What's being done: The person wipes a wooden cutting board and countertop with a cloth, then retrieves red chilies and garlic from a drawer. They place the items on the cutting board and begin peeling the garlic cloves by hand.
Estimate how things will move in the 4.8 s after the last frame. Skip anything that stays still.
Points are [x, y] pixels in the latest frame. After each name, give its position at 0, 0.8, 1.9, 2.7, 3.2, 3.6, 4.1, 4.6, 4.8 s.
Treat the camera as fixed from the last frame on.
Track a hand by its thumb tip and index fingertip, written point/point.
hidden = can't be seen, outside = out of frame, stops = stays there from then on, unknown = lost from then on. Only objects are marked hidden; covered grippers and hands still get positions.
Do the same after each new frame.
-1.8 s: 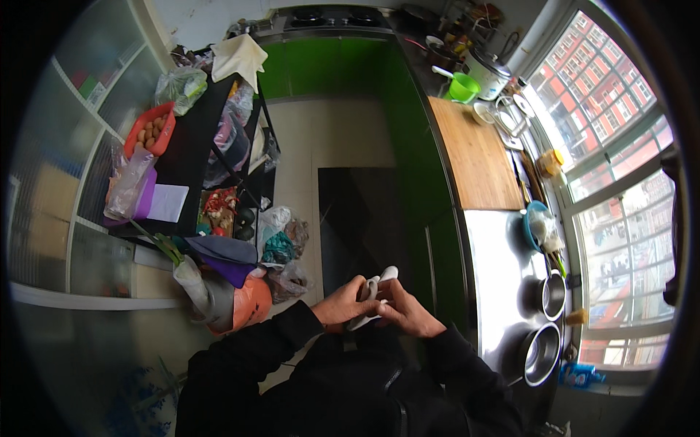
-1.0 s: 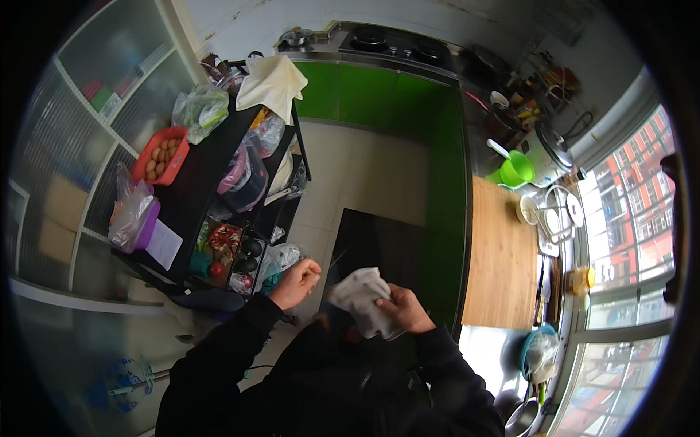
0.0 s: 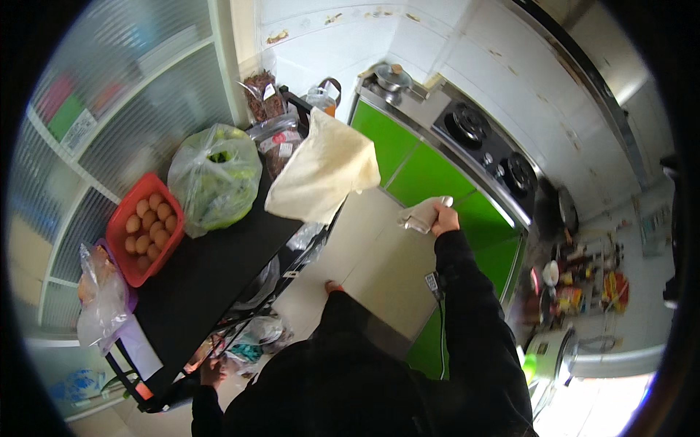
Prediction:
grey-white wiping cloth: [422, 214] [415, 102] hidden hidden hidden hidden hidden hidden hidden
bunch of red chilies: [207, 325] [207, 325] [207, 325] [205, 296] [206, 296] [217, 325] [220, 332] [214, 320] [203, 324]
left hand: [219, 361]/[220, 362] [250, 377]/[259, 383] [308, 421]/[309, 418] [329, 410]/[328, 407] [278, 408]/[276, 404] [211, 344]/[206, 338] [199, 306]/[197, 302] [205, 359]/[203, 360] [235, 376]/[235, 375]
right hand: [433, 200]/[431, 202] [406, 145]/[404, 137] [237, 346]/[228, 336] [211, 295]/[203, 278] [204, 290]/[200, 281] [219, 319]/[217, 319] [222, 326]/[218, 322] [214, 311]/[216, 313] [193, 306]/[196, 309]

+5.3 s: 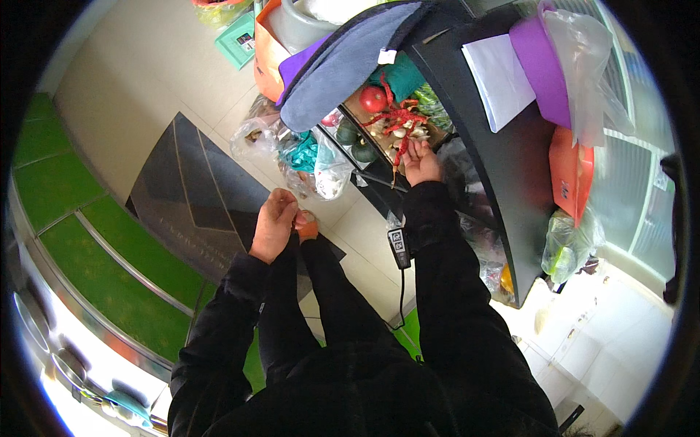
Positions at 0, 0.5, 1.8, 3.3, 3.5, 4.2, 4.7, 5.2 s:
long red chili: hidden hidden hidden hidden hidden hidden [367, 164] [364, 191]
left hand: [295, 203]/[295, 202] [299, 211]/[298, 211] [310, 179]/[351, 180] [344, 226]/[345, 242] [324, 233]/[330, 248] [309, 242]/[312, 247] [328, 177]/[336, 183] [344, 195]/[348, 197]
right hand: [422, 143]/[422, 139] [395, 129]/[403, 135] [372, 192]/[374, 194] [363, 206]/[365, 219] [323, 234]/[325, 233] [392, 123]/[394, 116] [383, 154]/[386, 156] [377, 188]/[381, 185]

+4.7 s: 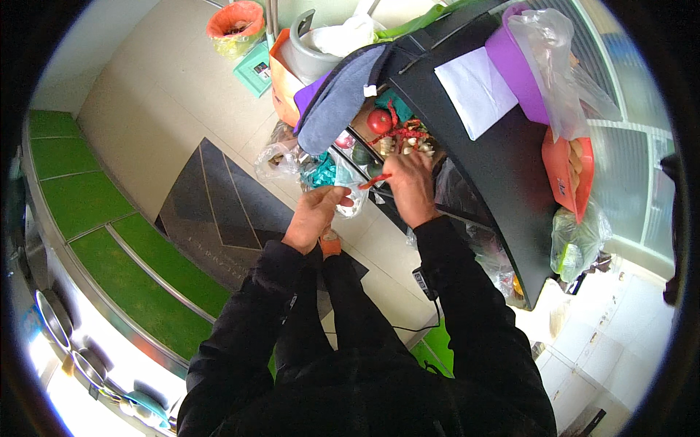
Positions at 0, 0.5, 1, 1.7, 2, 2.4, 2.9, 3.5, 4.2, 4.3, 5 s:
long red chili: [375, 180] [374, 204] [384, 181] [423, 106] [431, 113] [371, 185] [358, 223] [375, 221] [393, 218] [399, 197] [397, 133]
left hand: [341, 193]/[349, 198] [356, 208]/[361, 211] [344, 212]/[352, 207] [302, 226]/[313, 225] [321, 217]/[333, 217] [329, 214]/[341, 219] [348, 232]/[351, 235] [349, 243]/[348, 243] [277, 211]/[283, 221] [286, 218]/[295, 226] [308, 226]/[317, 226]
right hand: [389, 170]/[392, 172] [386, 201]/[389, 198] [404, 178]/[402, 175] [415, 110]/[415, 111] [445, 115]/[442, 103] [386, 186]/[382, 187] [368, 221]/[371, 218] [355, 246]/[359, 244] [408, 183]/[396, 183] [418, 164]/[408, 157] [393, 166]/[385, 163]

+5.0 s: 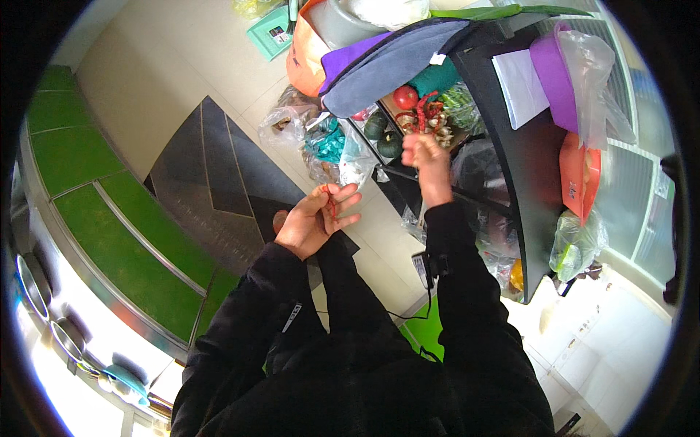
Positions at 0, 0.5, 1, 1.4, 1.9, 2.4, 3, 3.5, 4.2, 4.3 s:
left hand: [325, 190]/[336, 192] [335, 190]/[347, 190] [351, 217]/[350, 214] [329, 187]/[338, 193] [340, 191]/[351, 195] [357, 222]/[361, 221] [335, 197]/[344, 204] [318, 169]/[323, 189] [305, 181]/[311, 199] [305, 181]/[310, 201]
right hand: [416, 143]/[407, 139] [350, 201]/[352, 198] [360, 211]/[364, 210] [373, 199]/[374, 195] [358, 219]/[363, 213] [364, 225]/[371, 221] [355, 212]/[358, 209] [415, 148]/[428, 145] [470, 147]/[467, 146] [472, 151]/[468, 150]

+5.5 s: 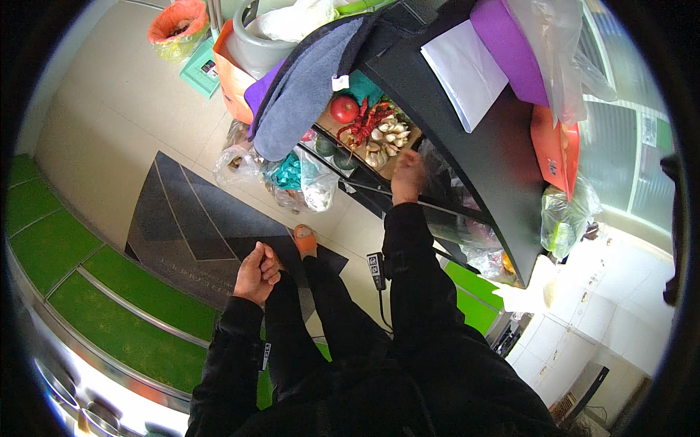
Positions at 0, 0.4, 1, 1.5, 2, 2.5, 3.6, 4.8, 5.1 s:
brownish garlic bulb: [376, 158] [376, 152] [373, 153] [373, 153] [390, 150] [337, 210] hidden [387, 154] [387, 154]
white garlic bulb with open cloves: [390, 134] [390, 134] [390, 134] [390, 134] [390, 134] [390, 134] [390, 131] [333, 218] [333, 235]
left hand: [257, 241]/[266, 257] [269, 249]/[277, 254] [278, 254]/[287, 257] [278, 260]/[284, 259] [280, 244]/[287, 242] [332, 240]/[320, 226] [272, 261]/[273, 258] [320, 220]/[323, 225] [321, 230]/[324, 248]
right hand: [400, 155]/[403, 150] [374, 160]/[387, 154] [385, 171]/[391, 164] [378, 158]/[388, 150] [384, 157]/[400, 145] [335, 220]/[330, 194] [402, 129]/[411, 130] [328, 227]/[323, 202] [339, 248]/[319, 226]

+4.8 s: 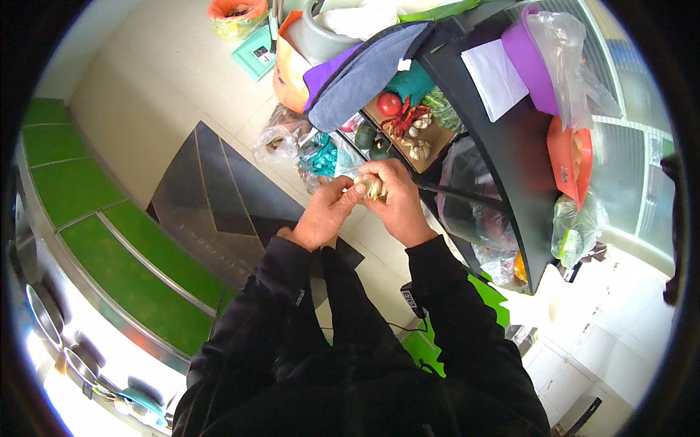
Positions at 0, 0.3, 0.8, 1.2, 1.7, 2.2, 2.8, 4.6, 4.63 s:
white garlic bulb with open cloves: [371, 187] [369, 203] [369, 217] [369, 217] [375, 209] [373, 206] [408, 172] [430, 130] [430, 130]
left hand: [360, 185]/[359, 195] [357, 198]/[357, 216] [359, 221]/[358, 213] [356, 220]/[357, 207] [365, 210]/[365, 207] [367, 219]/[353, 209] [348, 218]/[346, 206] [304, 227]/[309, 222] [308, 226]/[312, 221]
right hand: [365, 195]/[365, 169] [372, 214]/[359, 190] [374, 220]/[361, 208] [374, 217]/[361, 207] [378, 204]/[364, 195] [384, 196]/[367, 189] [412, 166]/[406, 161] [422, 134]/[422, 137] [405, 142]/[403, 145]

